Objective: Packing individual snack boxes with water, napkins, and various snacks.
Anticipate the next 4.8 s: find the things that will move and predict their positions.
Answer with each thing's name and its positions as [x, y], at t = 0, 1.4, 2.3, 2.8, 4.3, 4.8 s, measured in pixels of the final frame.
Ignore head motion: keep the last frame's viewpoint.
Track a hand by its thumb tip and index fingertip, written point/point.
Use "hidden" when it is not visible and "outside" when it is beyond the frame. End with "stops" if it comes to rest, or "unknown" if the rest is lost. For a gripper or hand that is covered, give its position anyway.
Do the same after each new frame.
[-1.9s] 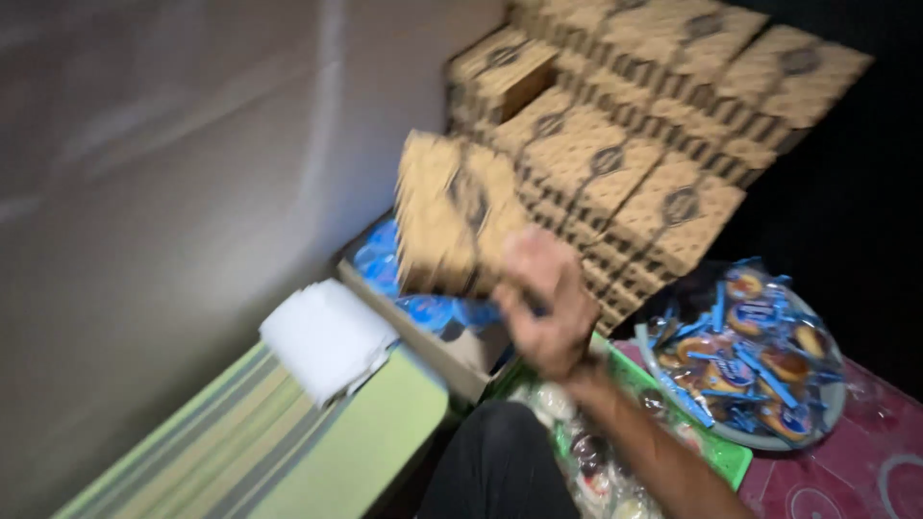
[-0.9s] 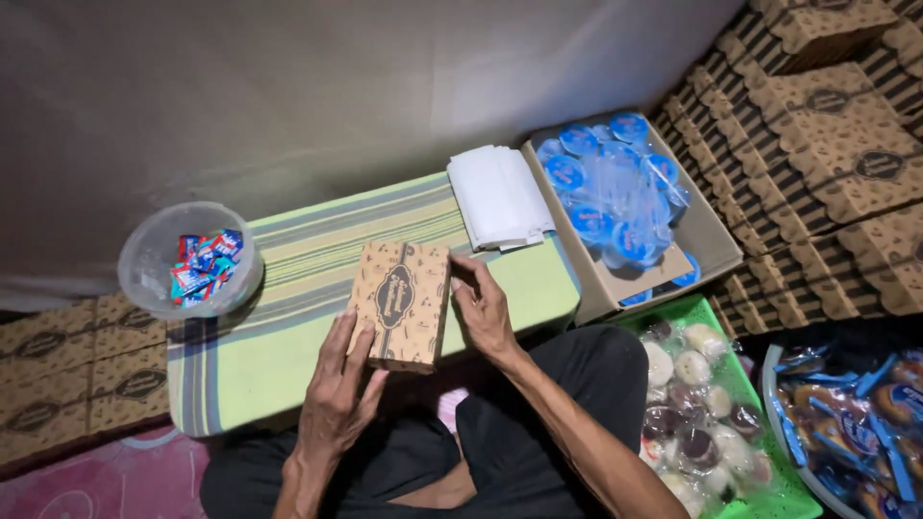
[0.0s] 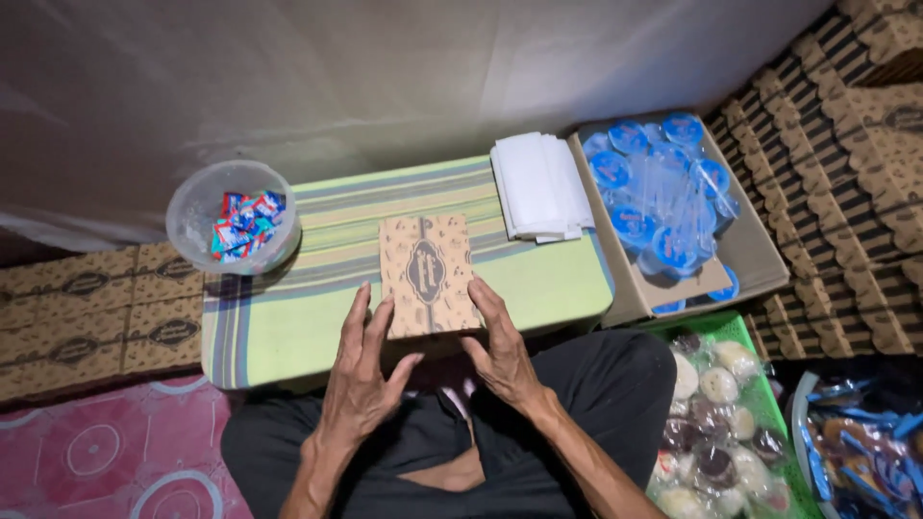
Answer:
white paper napkin: hidden hidden hidden hidden [538, 179] [601, 140]
left hand: [408, 356]/[382, 300] [482, 370]/[480, 334] [369, 278]/[361, 289] [367, 276]/[362, 292] [338, 298]/[350, 315] [301, 295]/[335, 306]
right hand: [467, 343]/[470, 287] [490, 222]/[495, 213] [472, 257]/[484, 234] [473, 252]/[479, 259] [541, 208]/[540, 205] [636, 141]/[628, 146]

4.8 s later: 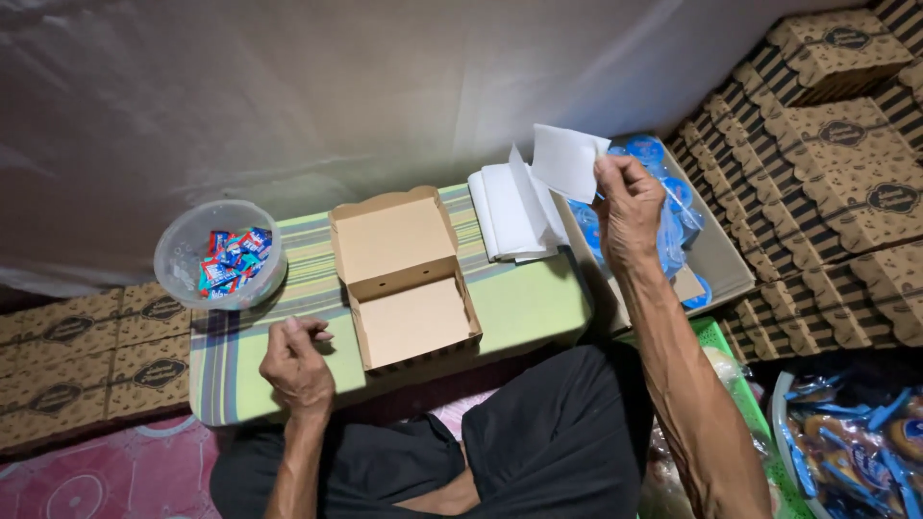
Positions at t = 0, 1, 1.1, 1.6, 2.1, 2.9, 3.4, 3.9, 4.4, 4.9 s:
white paper napkin: [568, 161] [472, 325] [468, 327] [471, 351] [456, 377] [454, 374] [448, 368] [440, 375] [437, 392] [480, 463]
left hand: [292, 316]/[324, 326] [436, 356]/[447, 348] [433, 354]/[441, 347] [492, 398]/[450, 349] [444, 387]/[451, 381] [463, 399]/[469, 373] [418, 383]/[435, 384] [405, 369]/[403, 337] [404, 375]/[419, 368] [451, 483]/[456, 464]
right hand: [599, 161]/[593, 165] [502, 334]/[492, 308] [498, 336]/[489, 314] [478, 369]/[489, 364] [506, 354]/[501, 345] [476, 388]/[476, 389] [494, 380]/[491, 360] [474, 379]/[481, 352] [488, 376]/[478, 344] [496, 370]/[466, 394]

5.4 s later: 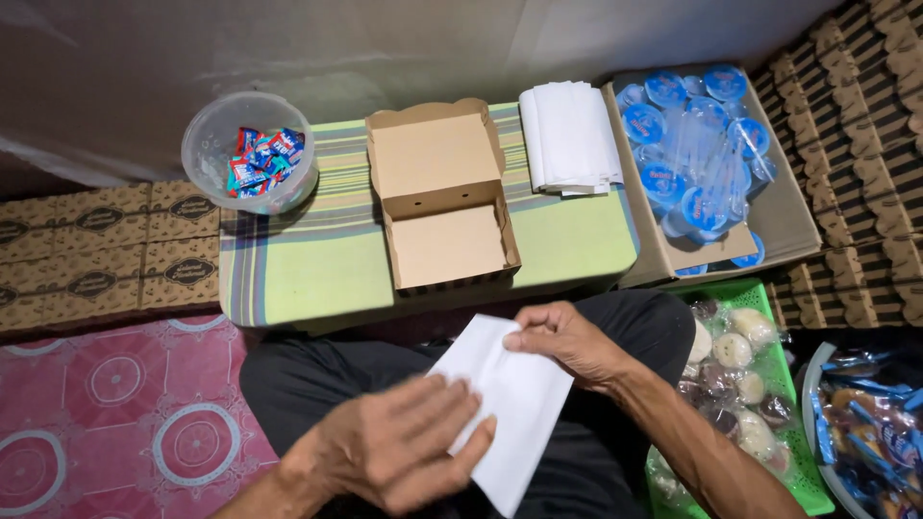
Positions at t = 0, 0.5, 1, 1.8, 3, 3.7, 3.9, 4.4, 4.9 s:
white paper napkin: [499, 408] [481, 332] [461, 289] [456, 228] [447, 233] [450, 242] [450, 238] [445, 243] [454, 242]
left hand: [469, 442]/[479, 424] [374, 357]/[412, 320] [417, 287]/[410, 280] [415, 220]/[408, 225] [396, 231]/[396, 231] [404, 232]/[397, 236] [403, 231]/[396, 237] [404, 227]/[395, 224] [421, 235]/[423, 225]
right hand: [514, 345]/[513, 349] [534, 307]/[532, 309] [506, 274]/[509, 279] [482, 215]/[500, 219] [481, 223]/[493, 214] [469, 298]/[461, 274] [477, 308]/[465, 278] [472, 306]/[452, 284] [470, 308]/[454, 285]

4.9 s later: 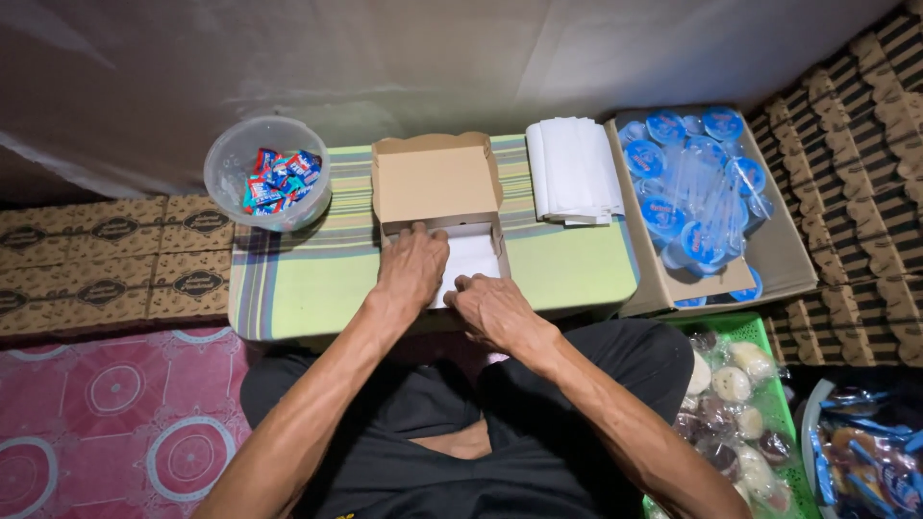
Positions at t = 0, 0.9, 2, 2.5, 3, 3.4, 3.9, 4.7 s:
white paper napkin: [461, 264] [448, 271] [425, 260] stops
water cup with blue lid: [691, 259] [691, 259] [701, 266] [745, 274] [750, 277] [774, 275] [766, 291] [514, 259]
left hand: [430, 257]/[431, 247] [410, 237]/[383, 217] [371, 239]/[373, 232] [370, 239]/[373, 233] [368, 243]/[368, 234] [367, 245]/[367, 235] [332, 236]/[345, 229] [503, 280]/[515, 251]
right hand: [474, 329]/[460, 306] [474, 331]/[459, 307] [729, 268]/[757, 242] [743, 266]/[771, 257] [758, 267]/[794, 237] [790, 273]/[826, 262] [813, 276]/[784, 275] [498, 215]/[520, 221]

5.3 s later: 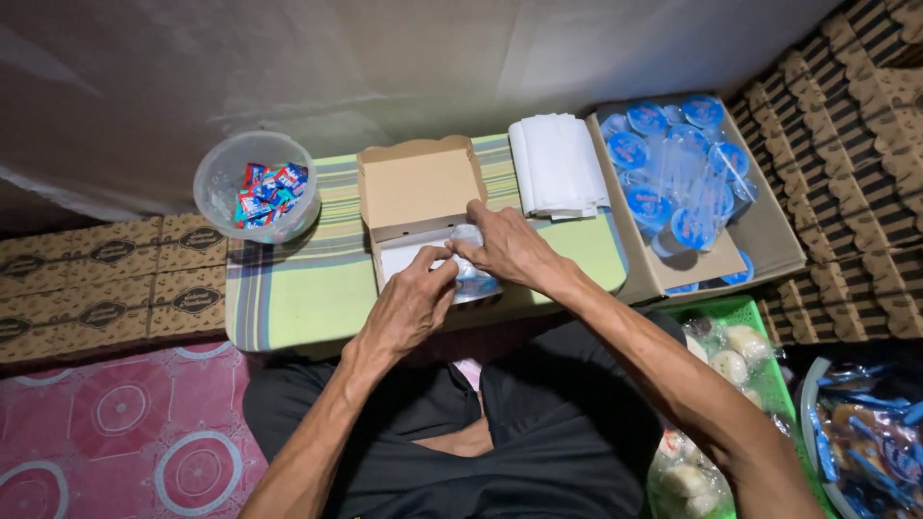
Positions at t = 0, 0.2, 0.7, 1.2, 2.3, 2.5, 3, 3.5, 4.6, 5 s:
clear wrapped drinking straw: [736, 176] [736, 176] [736, 176] [736, 176] [735, 174] [739, 182] [739, 181] [746, 194] [498, 256] [488, 254]
left hand: [453, 286]/[452, 284] [452, 288]/[453, 285] [450, 293]/[448, 293] [452, 295]/[436, 295] [348, 266]/[348, 281] [348, 266]/[348, 281] [346, 264]/[346, 279] [347, 265]/[346, 280] [338, 257]/[343, 278] [340, 258]/[342, 280]
right hand: [455, 247]/[472, 226] [452, 252]/[467, 232] [494, 244]/[491, 238] [636, 263]/[630, 267] [747, 202]/[755, 203] [749, 207]/[756, 213] [761, 211]/[762, 210] [757, 206]/[765, 210] [501, 279]/[508, 286] [496, 263]/[504, 270]

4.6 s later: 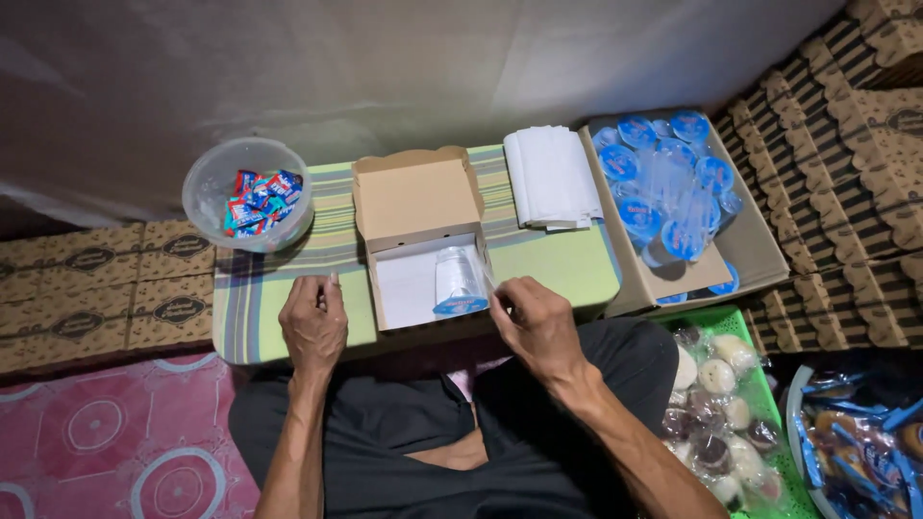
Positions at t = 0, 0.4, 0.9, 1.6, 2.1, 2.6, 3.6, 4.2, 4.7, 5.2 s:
left hand: [326, 274]/[332, 295] [328, 275]/[330, 298] [324, 275]/[329, 299] [325, 275]/[329, 299] [326, 275]/[330, 298] [326, 273]/[331, 297] [327, 274]/[332, 297] [328, 277]/[332, 298] [345, 281]/[346, 293] [348, 279]/[346, 298]
right hand: [492, 296]/[498, 302] [486, 279]/[494, 286] [490, 274]/[489, 267] [475, 320]/[492, 298] [462, 321]/[464, 284] [468, 299]/[452, 288] [464, 300]/[448, 286] [479, 314]/[472, 280] [728, 339]/[739, 324] [882, 409]/[913, 427]

